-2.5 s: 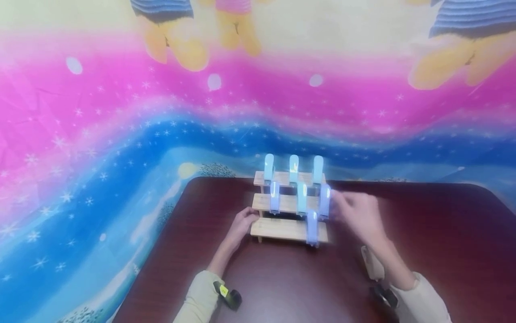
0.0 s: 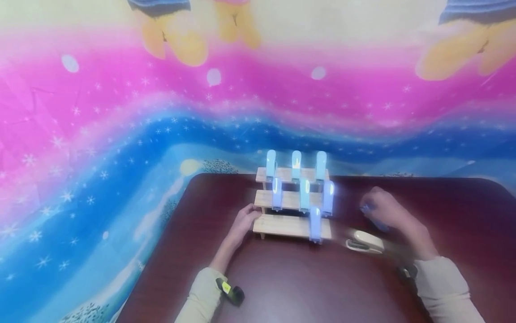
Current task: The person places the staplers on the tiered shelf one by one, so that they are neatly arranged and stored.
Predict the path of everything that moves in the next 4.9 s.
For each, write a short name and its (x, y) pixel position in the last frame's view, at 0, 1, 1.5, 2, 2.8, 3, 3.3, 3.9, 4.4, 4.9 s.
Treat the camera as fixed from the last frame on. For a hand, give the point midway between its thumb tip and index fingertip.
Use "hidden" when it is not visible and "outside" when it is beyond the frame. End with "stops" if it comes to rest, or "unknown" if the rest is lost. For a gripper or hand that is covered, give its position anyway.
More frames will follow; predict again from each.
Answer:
periwinkle blue stapler: (373, 215) (387, 205) (386, 213) (383, 200) (348, 210) (329, 220) (307, 222) (292, 224) stops
right hand: (366, 210) (396, 202) (396, 210) (394, 197) (358, 201) (336, 208) (308, 215) (290, 212) (286, 215) (291, 207)

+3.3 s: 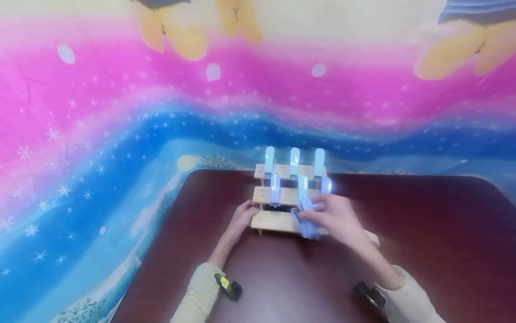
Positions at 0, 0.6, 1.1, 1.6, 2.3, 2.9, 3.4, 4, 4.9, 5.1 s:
periwinkle blue stapler: (305, 218) (290, 220) stops
cream white stapler: (372, 239) (372, 239) (372, 239) (372, 239) (372, 239) (360, 238) (364, 218) (341, 202) (301, 201) (290, 205)
right hand: (306, 211) (288, 209) (284, 211) (289, 203) (360, 227) (359, 236) (365, 212) (346, 188) (305, 187) (292, 192)

